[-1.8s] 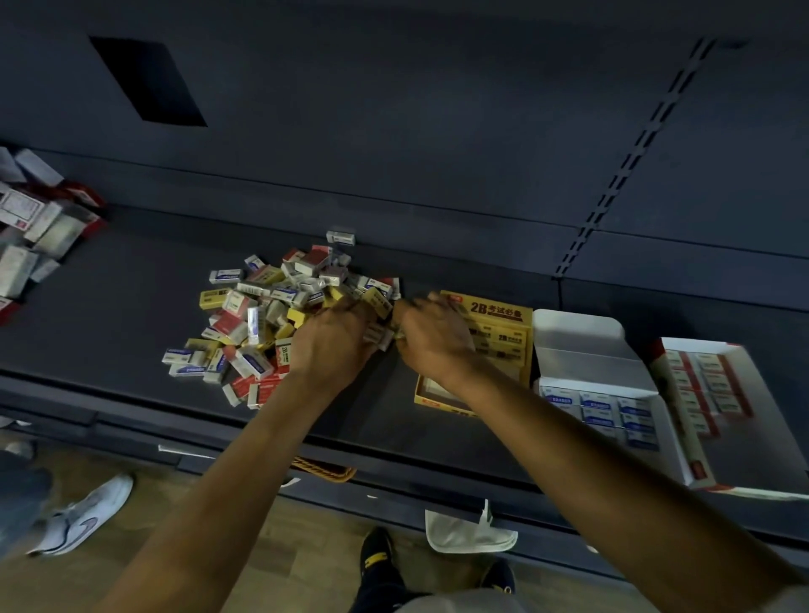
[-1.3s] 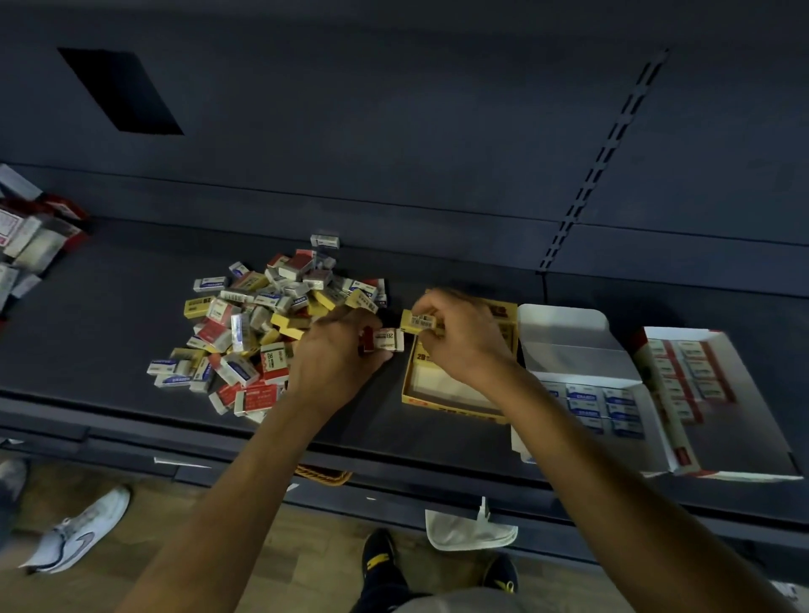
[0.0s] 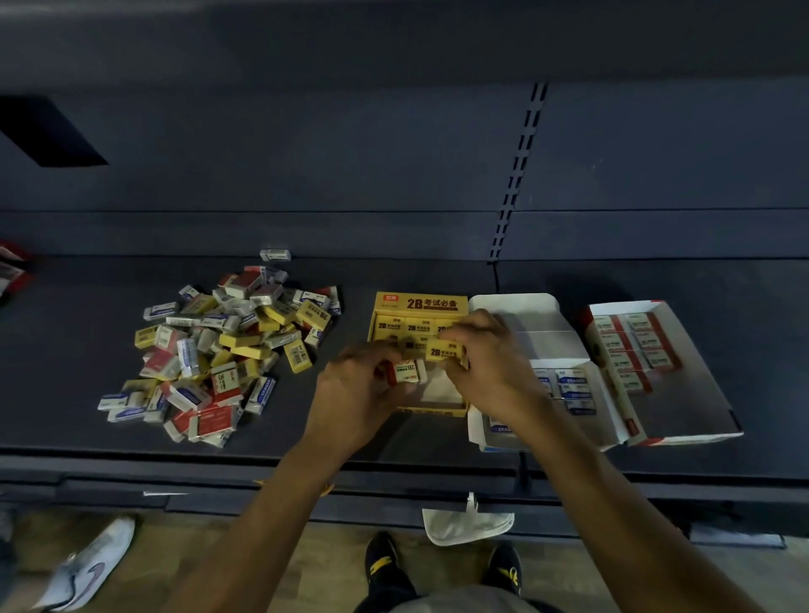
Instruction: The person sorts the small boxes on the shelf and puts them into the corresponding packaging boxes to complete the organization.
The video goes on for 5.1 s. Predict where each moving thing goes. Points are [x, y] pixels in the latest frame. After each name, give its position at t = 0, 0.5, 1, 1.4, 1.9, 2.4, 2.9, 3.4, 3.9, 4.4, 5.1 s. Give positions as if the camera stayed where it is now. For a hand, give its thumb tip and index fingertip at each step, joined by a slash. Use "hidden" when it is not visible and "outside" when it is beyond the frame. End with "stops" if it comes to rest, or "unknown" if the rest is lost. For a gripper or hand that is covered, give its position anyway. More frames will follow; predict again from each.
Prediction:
yellow 2B eraser: [444, 350] [416, 358] stops
red and white eraser: [406, 372] [392, 382] [391, 382] [388, 340] [444, 338] [539, 353] [636, 371] [688, 371] [672, 377] stops
left hand: [413, 387]/[401, 360] [397, 398]/[383, 371] [395, 395]/[384, 369] [388, 357]/[375, 338] [447, 371]/[436, 354] [513, 388]/[516, 374] [581, 407]/[574, 379] [636, 434]/[641, 394] [629, 430]/[652, 400] [624, 432]/[639, 393] [445, 392]/[441, 363]
right hand: [441, 356]/[437, 327] [417, 378]/[420, 356] [414, 360]/[410, 343] [445, 345]/[427, 341] [439, 353]/[441, 330] [535, 359]/[534, 345] [616, 374]/[615, 360] [697, 378]/[683, 349] [684, 385]/[669, 359] [671, 387]/[665, 363] [465, 385]/[461, 372]

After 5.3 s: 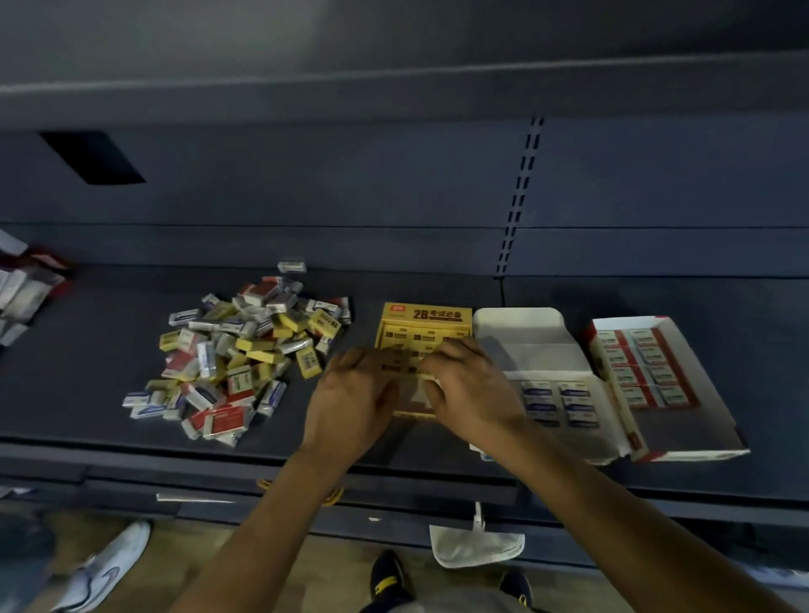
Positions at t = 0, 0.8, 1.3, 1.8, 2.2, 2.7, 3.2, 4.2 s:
yellow 2B eraser: [324, 324] [325, 325] [324, 334] [337, 342] [384, 325] [441, 341] [449, 370] hidden
yellow 2B eraser: [308, 363] hidden hidden [325, 365] [341, 353] [364, 357] [382, 361] [385, 353]
left hand: [391, 398]/[389, 371] [319, 358]/[303, 353] [325, 364]/[309, 346] [304, 376]/[315, 347] [329, 366]/[335, 343] [358, 369]/[361, 347] [376, 372]/[376, 351] [362, 348]/[382, 348]
right hand: [428, 385]/[424, 375] [352, 323]/[311, 312] [342, 333]/[295, 318] [328, 351]/[326, 328] [368, 330]/[372, 311] [428, 350]/[427, 327] [448, 370]/[443, 351] [409, 356]/[406, 339]

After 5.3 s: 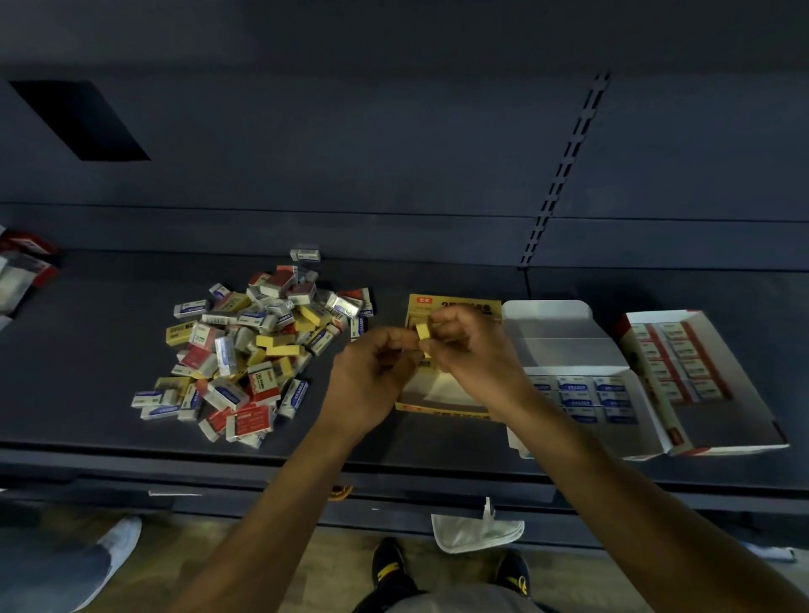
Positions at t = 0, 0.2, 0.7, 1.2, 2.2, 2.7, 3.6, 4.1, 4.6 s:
yellow 2B eraser: [423, 334] [431, 350] [419, 370] [415, 374] stops
blue and white eraser: [344, 305] [344, 305] [344, 305] [344, 305] [344, 305] [347, 304] [472, 327] [574, 371] [637, 413]
blue and white eraser: [358, 327] [358, 327] [358, 327] [358, 327] [357, 338] [356, 344] [434, 333] [539, 368] [603, 423]
left hand: [412, 357]/[421, 345] [398, 369]/[405, 351] [399, 374]/[411, 360] [398, 376]/[413, 359] [370, 331]/[349, 327] [342, 339]/[350, 331] [427, 346]/[426, 336] [523, 379]/[524, 358] [600, 424]/[591, 405]
right hand: [417, 339]/[424, 318] [422, 360]/[425, 338] [416, 373]/[411, 351] [413, 380]/[408, 363] [389, 318]/[382, 319] [346, 316]/[342, 294] [483, 335]/[469, 315] [573, 384]/[570, 368] [632, 420]/[628, 407]

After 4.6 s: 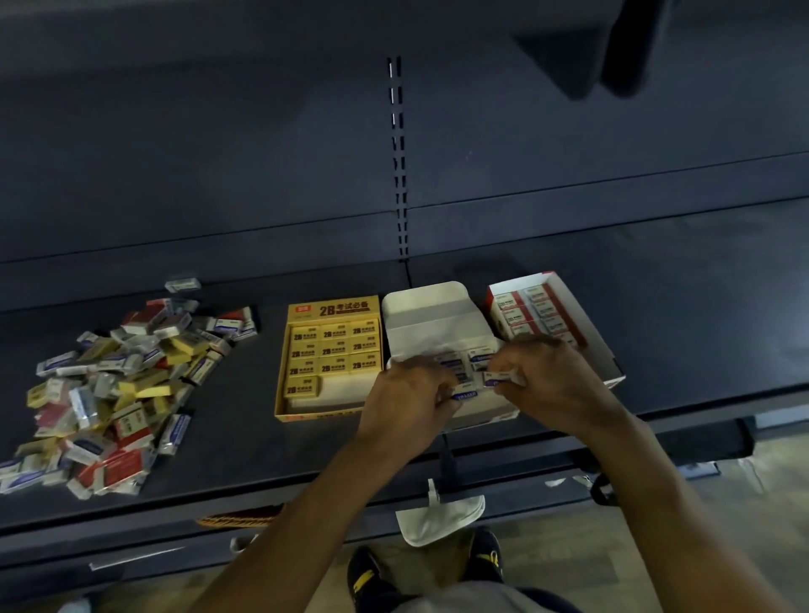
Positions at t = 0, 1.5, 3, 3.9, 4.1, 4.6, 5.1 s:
blue and white eraser: [498, 377] hidden [491, 400] stops
blue and white eraser: [87, 449] [87, 449] [87, 449] [79, 449] [81, 449] [123, 423] [222, 405]
red and white eraser: [131, 426] [131, 426] [131, 426] [131, 422] [141, 422] [180, 400] [260, 383]
left hand: [464, 394]/[458, 377] [461, 393]/[454, 379] [180, 476]/[176, 450] [111, 459]/[68, 428] [103, 453]/[69, 427] [140, 428]/[118, 405] [236, 409]/[219, 383]
right hand: [492, 384]/[490, 373] [476, 382]/[481, 387] [220, 453]/[211, 430] [109, 439]/[129, 404] [128, 436]/[133, 400] [175, 415]/[165, 386] [256, 397]/[251, 370]

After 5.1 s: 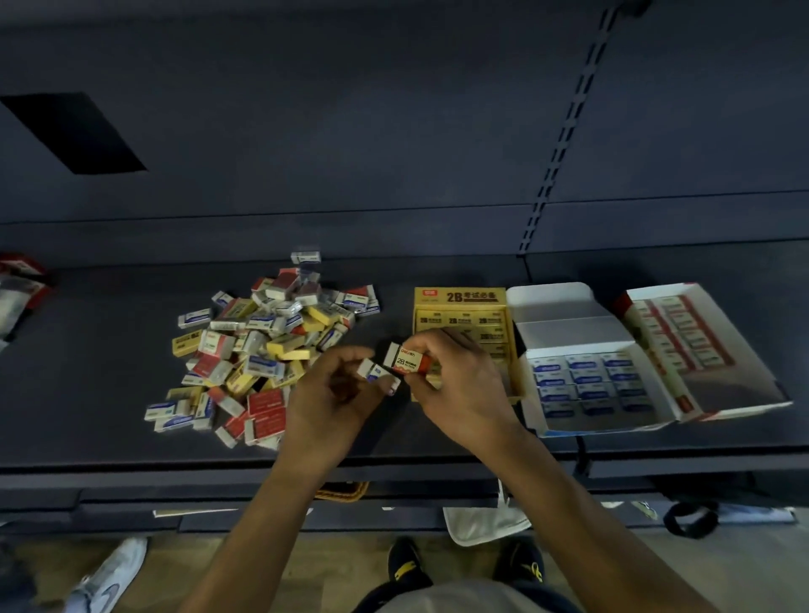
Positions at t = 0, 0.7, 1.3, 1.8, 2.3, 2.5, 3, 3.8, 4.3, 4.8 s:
blue and white eraser: [378, 375] [534, 388] [630, 411] [647, 410] [652, 415] [651, 415] [645, 413] stops
red and white eraser: [407, 359] [570, 359] [683, 364] [710, 361] [704, 373] [702, 378] stops
left hand: [390, 381]/[377, 353] [519, 398]/[522, 381] [625, 414]/[618, 397] [635, 415]/[633, 397] [638, 418]/[639, 406] [633, 419]/[638, 412] [638, 406]/[617, 399] [644, 408]/[611, 394] [608, 376]/[605, 376] [483, 397]/[479, 372]
right hand: [405, 372]/[402, 346] [565, 366]/[564, 352] [669, 375]/[676, 362] [704, 370]/[698, 347] [702, 382]/[686, 358] [697, 387]/[679, 367] [688, 389]/[680, 373] [683, 386]/[676, 377] [641, 358]/[630, 347] [494, 395]/[482, 380]

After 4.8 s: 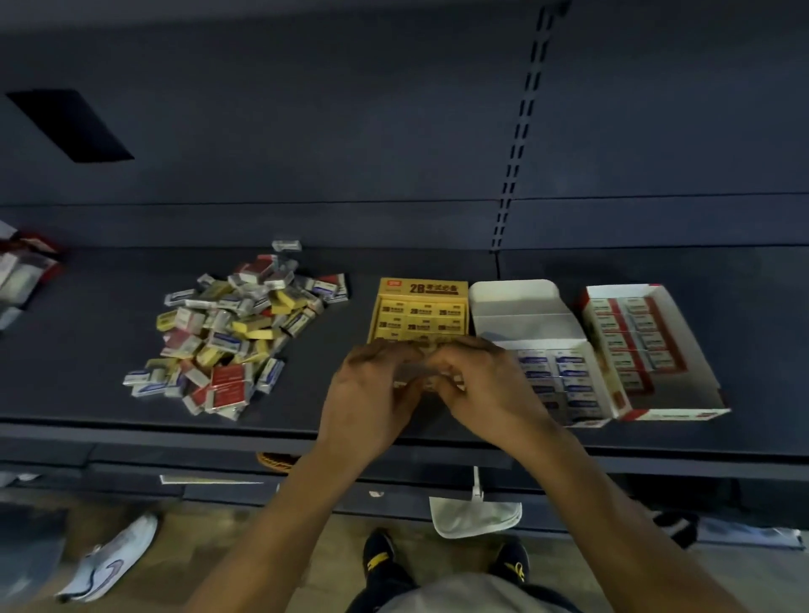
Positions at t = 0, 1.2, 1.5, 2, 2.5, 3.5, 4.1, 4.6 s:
red and white eraser: hidden hidden hidden [233, 366] [311, 361] [478, 352] [600, 351] [668, 372]
red and white eraser: hidden hidden [226, 370] [266, 356] [344, 356] [516, 351] [660, 352] [750, 356]
left hand: [418, 381]/[420, 358] [218, 419]/[222, 385] [216, 412]/[220, 385] [216, 360]/[223, 359] [298, 360]/[305, 341] [472, 371]/[478, 340] [589, 366]/[596, 338] [681, 377]/[664, 359]
right hand: [431, 381]/[422, 366] [247, 382]/[209, 364] [253, 379]/[226, 367] [281, 344]/[258, 341] [343, 349]/[336, 342] [511, 366]/[510, 339] [651, 369]/[656, 338] [732, 370]/[750, 348]

